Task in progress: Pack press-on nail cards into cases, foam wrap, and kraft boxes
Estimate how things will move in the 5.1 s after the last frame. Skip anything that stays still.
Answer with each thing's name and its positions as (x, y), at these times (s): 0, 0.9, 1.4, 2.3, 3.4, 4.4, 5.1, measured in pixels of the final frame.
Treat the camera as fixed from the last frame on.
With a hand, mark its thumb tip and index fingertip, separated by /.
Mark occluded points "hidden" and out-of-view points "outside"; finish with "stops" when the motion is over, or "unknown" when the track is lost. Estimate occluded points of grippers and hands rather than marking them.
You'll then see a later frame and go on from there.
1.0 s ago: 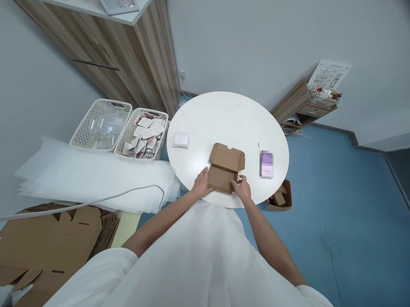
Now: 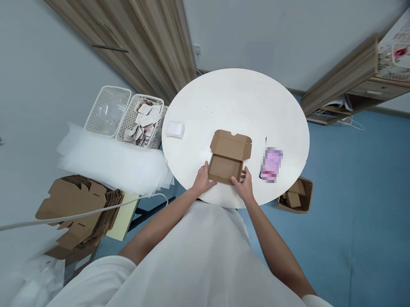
kraft cardboard mailer box: (228, 159) (228, 154) (228, 154) (228, 154) (228, 159) (225, 165) (222, 170)
white foam-wrapped case: (176, 130) (176, 129) (186, 140) (224, 166) (223, 168) (223, 168) (221, 171)
left hand: (217, 182)/(207, 160) (170, 130)/(168, 126) (180, 144)/(180, 138) (217, 172)/(219, 168) (217, 181)/(209, 154) (214, 179)/(208, 154) (206, 170)/(210, 162)
right hand: (233, 178)/(247, 167) (179, 130)/(183, 130) (190, 147)/(196, 144) (230, 175)/(229, 170) (250, 151)/(244, 151) (245, 165)/(242, 168) (238, 177)/(241, 163)

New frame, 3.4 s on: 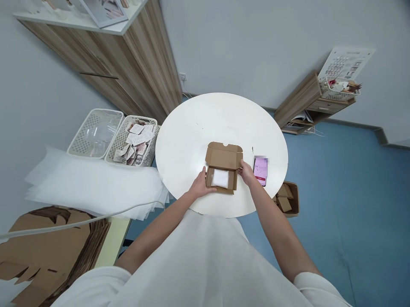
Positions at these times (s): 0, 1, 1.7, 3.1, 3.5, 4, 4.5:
kraft cardboard mailer box: (223, 169) (221, 174) (218, 180) (220, 179) (221, 172) stops
left hand: (215, 192)/(205, 166) (212, 190)/(204, 166) (203, 182)/(206, 174) (206, 181)/(209, 172) (209, 169)/(210, 165) (211, 169)/(210, 163) (211, 173)/(211, 163)
right hand: (242, 160)/(236, 161) (239, 172)/(236, 176) (235, 185)/(235, 171) (234, 186)/(232, 175) (234, 173)/(232, 170) (237, 172)/(235, 169) (237, 176)/(235, 167)

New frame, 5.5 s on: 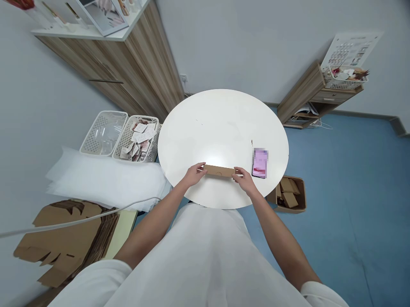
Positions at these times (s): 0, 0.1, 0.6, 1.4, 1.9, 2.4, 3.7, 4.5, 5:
kraft cardboard mailer box: (219, 171) (220, 169) (218, 179) (222, 179) (226, 179) (255, 189) (289, 199) stops
left hand: (206, 172)/(206, 165) (206, 174)/(207, 166) (212, 186)/(205, 177) (210, 184)/(205, 175) (211, 187)/(211, 176) (274, 200)/(272, 183) (304, 206)/(299, 194) (193, 188)/(193, 184) (175, 184)/(174, 181)
right hand: (234, 176)/(234, 169) (235, 177)/(235, 168) (233, 187)/(236, 179) (234, 189)/(238, 184) (236, 194)/(239, 187) (294, 213)/(297, 209) (323, 216)/(325, 212) (214, 186)/(213, 181) (193, 179)/(190, 176)

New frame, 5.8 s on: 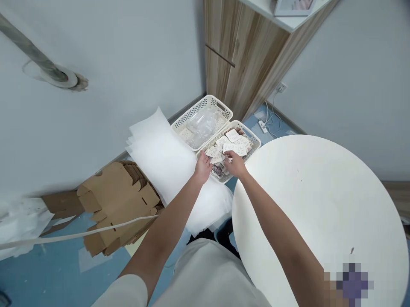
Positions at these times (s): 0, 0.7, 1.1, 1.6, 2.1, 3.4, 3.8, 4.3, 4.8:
press-on nail card: (212, 152) (213, 151) (223, 154) (280, 213) (343, 304) outside (311, 280) (263, 205) (255, 183)
left hand: (201, 151)/(209, 151) (200, 149)/(209, 149) (217, 158)/(217, 152) (270, 221)/(266, 200) (327, 295)/(315, 278) outside/(317, 278) (289, 275)/(300, 252) (250, 208)/(257, 191) (243, 183)/(251, 173)
right hand: (227, 163)/(224, 154) (220, 158)/(217, 148) (231, 161)/(229, 152) (286, 220)/(281, 211) (350, 306)/(358, 283) outside/(330, 288) (301, 287)/(315, 264) (261, 216)/(268, 200) (252, 193)/(258, 181)

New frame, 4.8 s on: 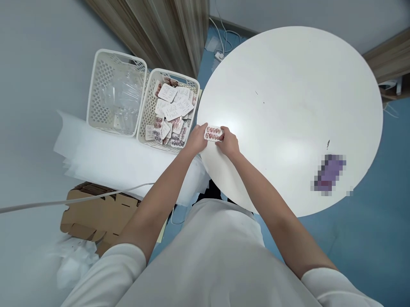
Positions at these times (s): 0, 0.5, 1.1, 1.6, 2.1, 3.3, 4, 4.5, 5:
clear hinged plastic case: hidden hidden hidden hidden hidden (122, 123) (119, 122) (118, 122) (210, 170)
left hand: (205, 140)/(208, 124) (207, 143)/(205, 127) (207, 145)/(206, 130) (210, 159)/(206, 145) (210, 190)/(206, 178) (86, 128)/(106, 124) (86, 129)/(111, 124) (106, 134)/(125, 130) (201, 167)/(198, 155)
right hand: (218, 144)/(220, 129) (219, 145)/(224, 129) (218, 145)/(223, 128) (228, 170)/(229, 158) (241, 196)/(236, 184) (137, 124)/(122, 112) (128, 127)/(113, 108) (126, 118)/(127, 105) (219, 171)/(224, 150)

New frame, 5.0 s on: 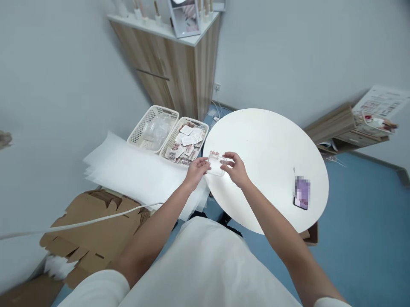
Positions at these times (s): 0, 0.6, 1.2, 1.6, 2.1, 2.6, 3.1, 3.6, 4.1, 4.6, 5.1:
clear hinged plastic case: (217, 166) (281, 202) (287, 201) (281, 203) (279, 202) (278, 205) (280, 205) (286, 206) (283, 205) (277, 200) (270, 192)
left hand: (211, 165)/(208, 160) (277, 204)/(270, 196) (287, 204)/(282, 198) (278, 199)/(276, 199) (275, 220)/(273, 187) (272, 216)/(274, 194) (275, 218)/(273, 190) (282, 219)/(278, 195) (276, 208)/(271, 201) (273, 210)/(266, 202) (266, 201)/(261, 195)
right hand: (222, 167)/(225, 155) (287, 211)/(285, 202) (285, 214)/(285, 203) (291, 206)/(287, 198) (289, 205)/(286, 197) (283, 224)/(285, 200) (284, 219)/(286, 205) (291, 220)/(291, 206) (294, 209)/(289, 201) (287, 198)/(277, 195) (276, 208)/(274, 196)

